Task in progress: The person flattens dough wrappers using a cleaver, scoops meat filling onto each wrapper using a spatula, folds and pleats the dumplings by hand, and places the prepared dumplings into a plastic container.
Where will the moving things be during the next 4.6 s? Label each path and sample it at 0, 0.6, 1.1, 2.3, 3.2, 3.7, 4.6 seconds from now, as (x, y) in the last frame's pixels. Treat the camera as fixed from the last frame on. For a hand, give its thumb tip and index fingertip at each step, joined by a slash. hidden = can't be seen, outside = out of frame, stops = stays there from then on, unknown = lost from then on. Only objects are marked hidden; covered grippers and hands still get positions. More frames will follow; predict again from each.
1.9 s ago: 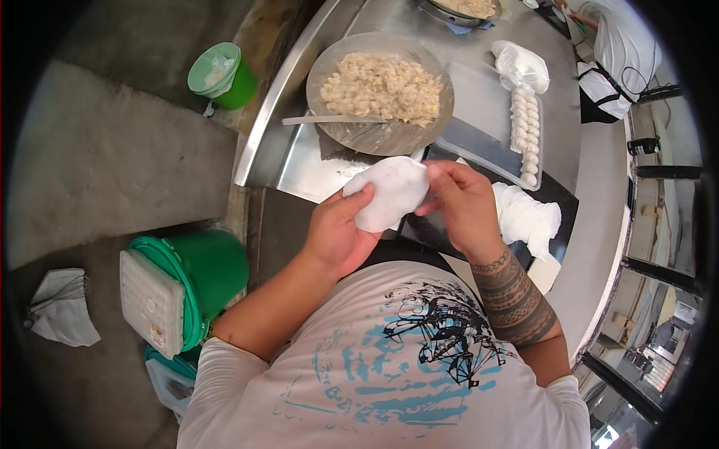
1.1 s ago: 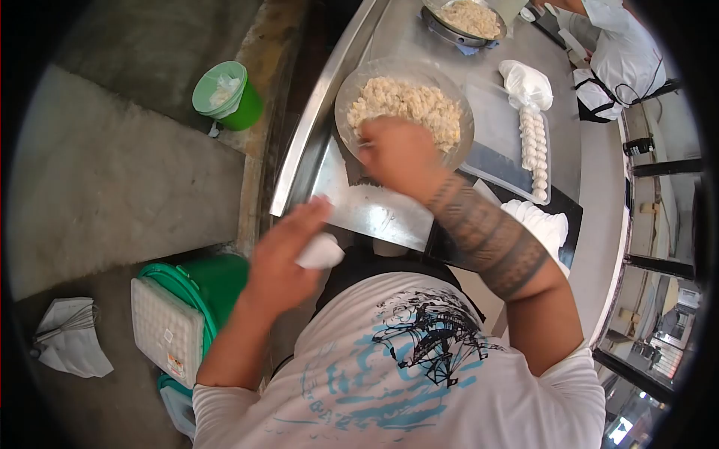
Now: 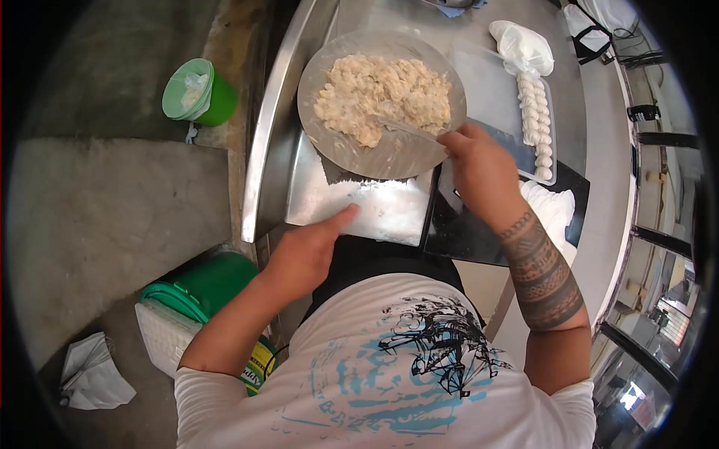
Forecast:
round white dough wrapper (dumpling): hidden (322, 224) (344, 200) (353, 201) (356, 173) (358, 162) (565, 286)
flat metal spatula: (418, 132) (438, 155) (438, 159) (401, 207) (413, 170) (431, 140) (431, 140)
left hand: (337, 238)/(357, 212) (320, 215)/(331, 200) (332, 182)/(345, 178) (329, 178)/(359, 176) (322, 145)/(364, 140) (308, 133)/(364, 121) (554, 332)/(566, 224)
right hand: (459, 156)/(446, 146) (475, 168)/(463, 160) (470, 179)/(459, 171) (461, 231)/(441, 217) (491, 207)/(474, 190) (417, 200)/(415, 182) (579, 313)/(596, 282)

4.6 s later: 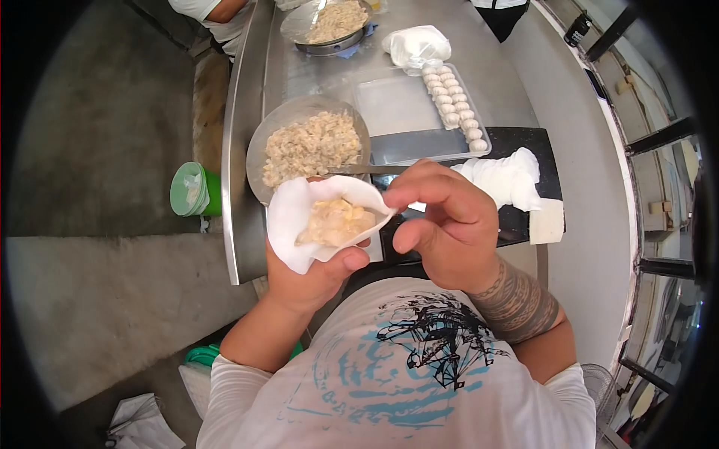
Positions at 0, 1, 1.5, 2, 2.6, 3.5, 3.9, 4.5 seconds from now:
round white dough wrapper (dumpling): (326, 220) (518, 254) (519, 246) (472, 235) (384, 226) (368, 234) (449, 222) (501, 194)
left hand: (355, 265)/(330, 178) (534, 264)/(518, 215) (531, 259)/(510, 223) (474, 255)/(455, 217) (376, 247)/(366, 211) (356, 235)/(354, 216) (418, 219)/(427, 196) (501, 197)/(497, 178)
right hand: (387, 240)/(389, 204) (542, 236)/(541, 225) (538, 240)/(534, 227) (494, 229)/(489, 218) (398, 213)/(398, 205) (373, 225)/(377, 215) (453, 216)/(455, 207) (546, 222)/(557, 174)

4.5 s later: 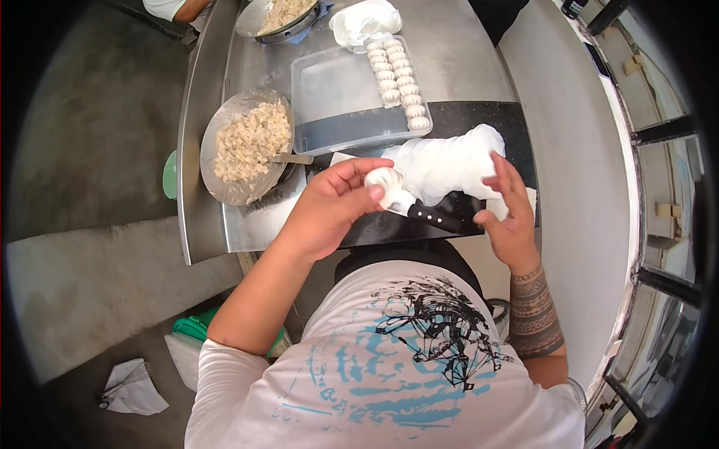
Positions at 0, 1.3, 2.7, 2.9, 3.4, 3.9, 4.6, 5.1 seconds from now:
round white dough wrapper (dumpling): (383, 185) (393, 107) stops
round white dough wrapper (dumpling): hidden (493, 181) (479, 181) (479, 181) (501, 214) (482, 201) (308, 196) (256, 201)
left hand: (380, 190)/(389, 165) (388, 154)/(383, 130) (393, 229)/(395, 217) (396, 226)/(398, 215) (444, 213)/(446, 199) (455, 173)/(490, 178) (316, 206)/(313, 181) (262, 209)/(261, 189)
right hand: (470, 219)/(492, 157) (514, 185)/(511, 176) (485, 178)/(480, 173) (485, 187)/(482, 184) (512, 237)/(511, 231) (508, 182)/(500, 182) (348, 188)/(343, 182) (279, 202)/(281, 183)

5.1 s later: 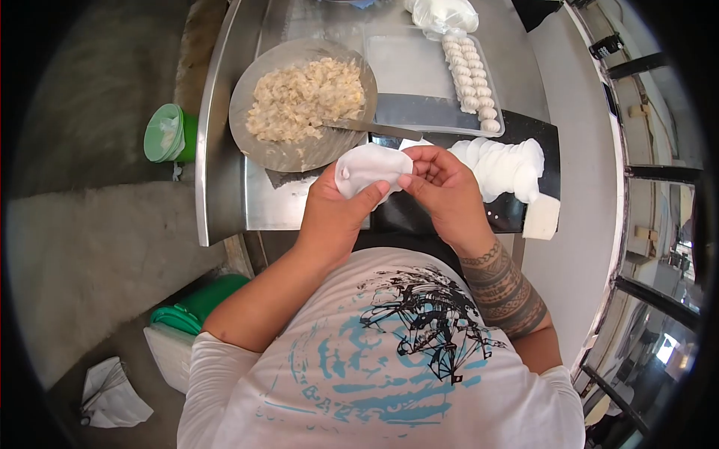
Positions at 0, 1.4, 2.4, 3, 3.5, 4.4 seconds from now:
round white dough wrapper (dumpling): (372, 171) (313, 172) (329, 171) (310, 173) (322, 180) (325, 215)
left hand: (387, 183)/(381, 157) (320, 179)/(323, 151) (340, 182)/(336, 156) (313, 179)/(318, 151) (319, 185)/(325, 161) (322, 213)/(318, 156)
right hand: (401, 178)/(401, 156) (361, 184)/(353, 170) (356, 178)/(352, 176) (364, 194)/(346, 175) (349, 187)/(345, 181) (318, 212)/(319, 196)

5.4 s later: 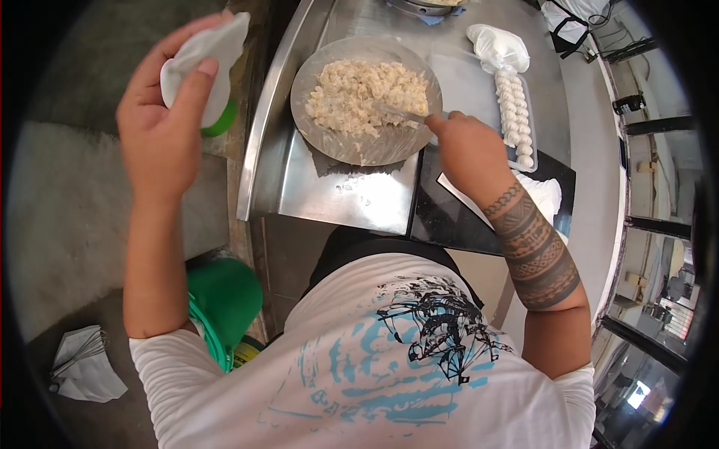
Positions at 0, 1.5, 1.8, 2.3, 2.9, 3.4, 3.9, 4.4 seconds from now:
round white dough wrapper (dumpling): (206, 67) (337, 186) (333, 183) (330, 183) (348, 160) (463, 172) (579, 215) (594, 252)
flat metal spatula: (413, 117) (384, 191) (379, 181) (384, 181) (399, 136) stops
left hand: (206, 67)/(213, 27) (314, 166)/(336, 164) (309, 161)/(336, 160) (307, 164)/(331, 162) (310, 139)/(347, 131) (438, 153)/(455, 132) (585, 252)/(569, 177) (590, 269)/(595, 226)
right hand: (449, 138)/(435, 126) (437, 206)/(420, 192) (435, 192)/(414, 180) (424, 191)/(408, 182) (397, 176)/(389, 158) (472, 205)/(477, 197) (584, 255)/(589, 218) (608, 254)/(610, 241)

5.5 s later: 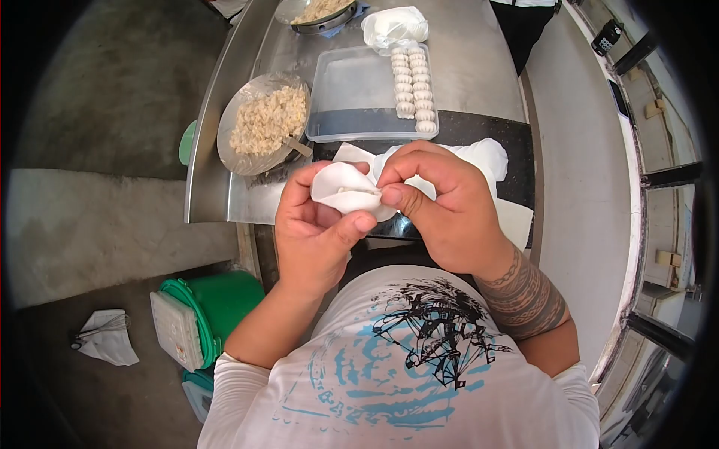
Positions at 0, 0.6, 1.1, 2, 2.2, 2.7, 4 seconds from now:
round white dough wrapper (dumpling): (352, 192) (358, 205) (342, 217) (335, 209) (351, 200) (369, 148) (406, 118)
left hand: (366, 207)/(345, 166) (352, 227)/(343, 190) (337, 229)/(326, 199) (306, 213)/(318, 187) (326, 198)/(358, 187) (373, 162)/(368, 132) (408, 123)/(397, 91)
right hand: (383, 196)/(387, 188) (376, 202)/(378, 191) (353, 209)/(355, 202) (347, 203)/(345, 198) (363, 204)/(356, 198) (511, 208)/(525, 185) (514, 214)/(525, 199)

